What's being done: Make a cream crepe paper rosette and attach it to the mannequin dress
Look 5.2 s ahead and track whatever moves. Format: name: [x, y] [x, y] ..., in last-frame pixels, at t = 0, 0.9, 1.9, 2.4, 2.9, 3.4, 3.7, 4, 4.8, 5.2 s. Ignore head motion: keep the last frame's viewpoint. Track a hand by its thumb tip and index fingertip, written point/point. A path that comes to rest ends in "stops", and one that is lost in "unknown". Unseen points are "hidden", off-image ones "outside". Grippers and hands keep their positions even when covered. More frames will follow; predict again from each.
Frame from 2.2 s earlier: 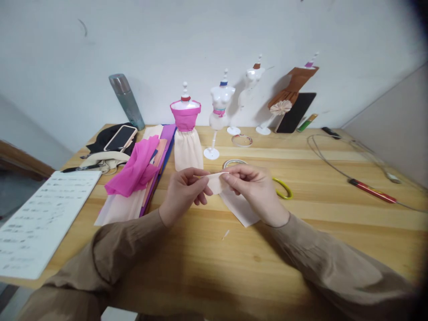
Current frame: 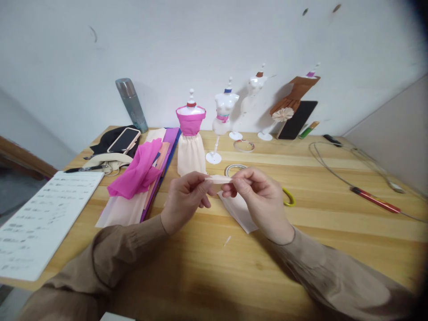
small cream crepe paper piece: [218, 180] [222, 186] [219, 186] [220, 182] [215, 171] [217, 171] [218, 171] [218, 169] [215, 168] [215, 168]
left hand: [214, 179]/[213, 186] [217, 189]/[222, 178] [214, 181]/[217, 186] [215, 179]/[216, 179] [217, 183]/[214, 183] [216, 185]/[212, 190] [216, 185]/[210, 190] [214, 186]/[211, 182] [209, 183]/[214, 182] [209, 182]/[213, 181]
right hand: [231, 178]/[233, 184] [229, 181]/[234, 187] [230, 178]/[230, 180] [231, 180]/[234, 180] [232, 183]/[238, 184] [231, 185]/[239, 189] [228, 187]/[240, 191] [230, 186]/[239, 187] [231, 184]/[230, 177] [230, 184]/[229, 177]

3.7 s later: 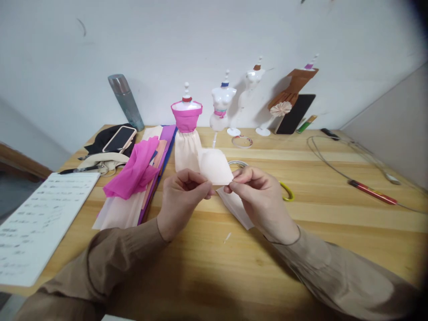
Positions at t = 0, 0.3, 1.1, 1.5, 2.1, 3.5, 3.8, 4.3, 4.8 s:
left hand: [214, 183]/[208, 188] [211, 183]/[209, 180] [207, 180]/[212, 180] [207, 179]/[210, 178] [206, 179]/[209, 181] [212, 183]/[207, 181] [218, 190]/[211, 180] [217, 188]/[210, 185] [212, 186]/[211, 179]
right hand: [227, 184]/[239, 188] [228, 183]/[238, 184] [229, 181]/[228, 174] [229, 181]/[228, 174] [228, 179]/[226, 177] [229, 182]/[231, 178] [228, 182]/[229, 178] [227, 185]/[225, 183] [226, 183]/[226, 180]

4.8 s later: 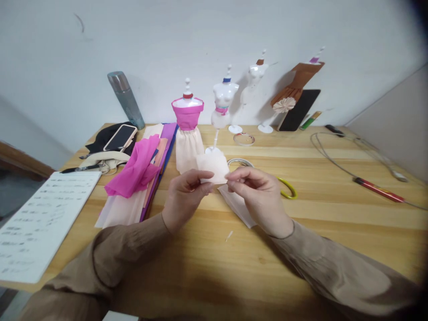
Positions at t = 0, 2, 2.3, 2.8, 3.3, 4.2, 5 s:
small cream crepe paper piece: [213, 167] [213, 167] [220, 159] [221, 159] [222, 164] [213, 173] [210, 170]
left hand: [214, 184]/[213, 177] [208, 177]/[211, 177] [214, 171]/[212, 172] [218, 172]/[212, 174] [219, 178]/[214, 181] [211, 167]/[209, 174] [210, 170]/[203, 173]
right hand: [228, 182]/[228, 179] [227, 172]/[224, 171] [233, 170]/[231, 167] [235, 171]/[236, 169] [236, 176]/[240, 176] [235, 175]/[230, 173] [224, 186]/[222, 183]

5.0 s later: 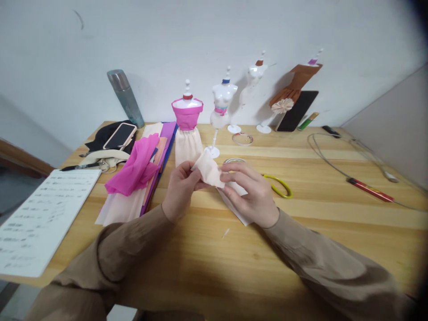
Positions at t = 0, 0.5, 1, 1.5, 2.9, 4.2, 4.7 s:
small cream crepe paper piece: [209, 169] [223, 161] [218, 180] [214, 183] [216, 176] [216, 208] [229, 196]
left hand: [209, 169]/[201, 172] [208, 170]/[201, 176] [218, 180]/[220, 176] [215, 177]/[214, 178] [211, 182]/[210, 172] [218, 190]/[215, 199] [220, 194]/[214, 193]
right hand: [222, 185]/[220, 182] [249, 155]/[249, 164] [237, 159]/[240, 172] [220, 179]/[233, 190] [229, 173]/[226, 169] [222, 189]/[222, 192] [236, 182]/[238, 183]

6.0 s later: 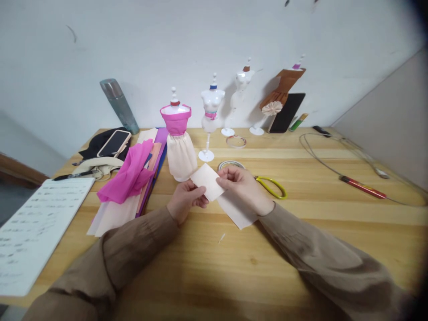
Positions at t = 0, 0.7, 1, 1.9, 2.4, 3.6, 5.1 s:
small cream crepe paper piece: [208, 182] [201, 181] [202, 184] [214, 181] [212, 182] [222, 211] [221, 216]
larger folded cream crepe paper sheet: [237, 210] [237, 210] [237, 210] [237, 210] [237, 210] [243, 197] [261, 199]
left hand: [211, 187]/[206, 193] [203, 181]/[205, 185] [212, 189]/[208, 180] [210, 192]/[209, 182] [207, 188]/[205, 179] [203, 200]/[207, 188] unknown
right hand: [216, 179]/[219, 179] [211, 189]/[211, 195] [211, 187]/[215, 196] [225, 173]/[223, 160] [225, 173]/[226, 173] [248, 198]/[254, 200] [244, 185]/[255, 189]

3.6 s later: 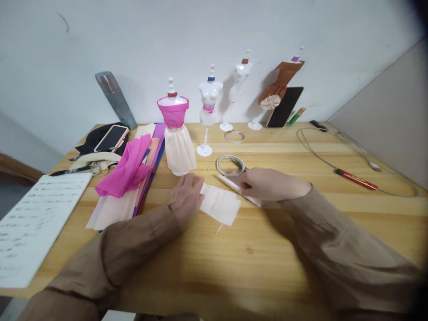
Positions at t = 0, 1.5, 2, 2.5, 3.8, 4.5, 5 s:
small cream crepe paper piece: [219, 204] [218, 208] [218, 208] [218, 208] [220, 210] [223, 215] [218, 215]
larger folded cream crepe paper sheet: [239, 189] [257, 188] [248, 186] [268, 153] [263, 161] [260, 177] [240, 194]
right hand: [245, 191]/[251, 193] [241, 178]/[251, 181] [242, 177]/[250, 179] [275, 143]/[275, 144] [264, 149]/[264, 150] [257, 161]/[259, 166] [236, 191]/[247, 198]

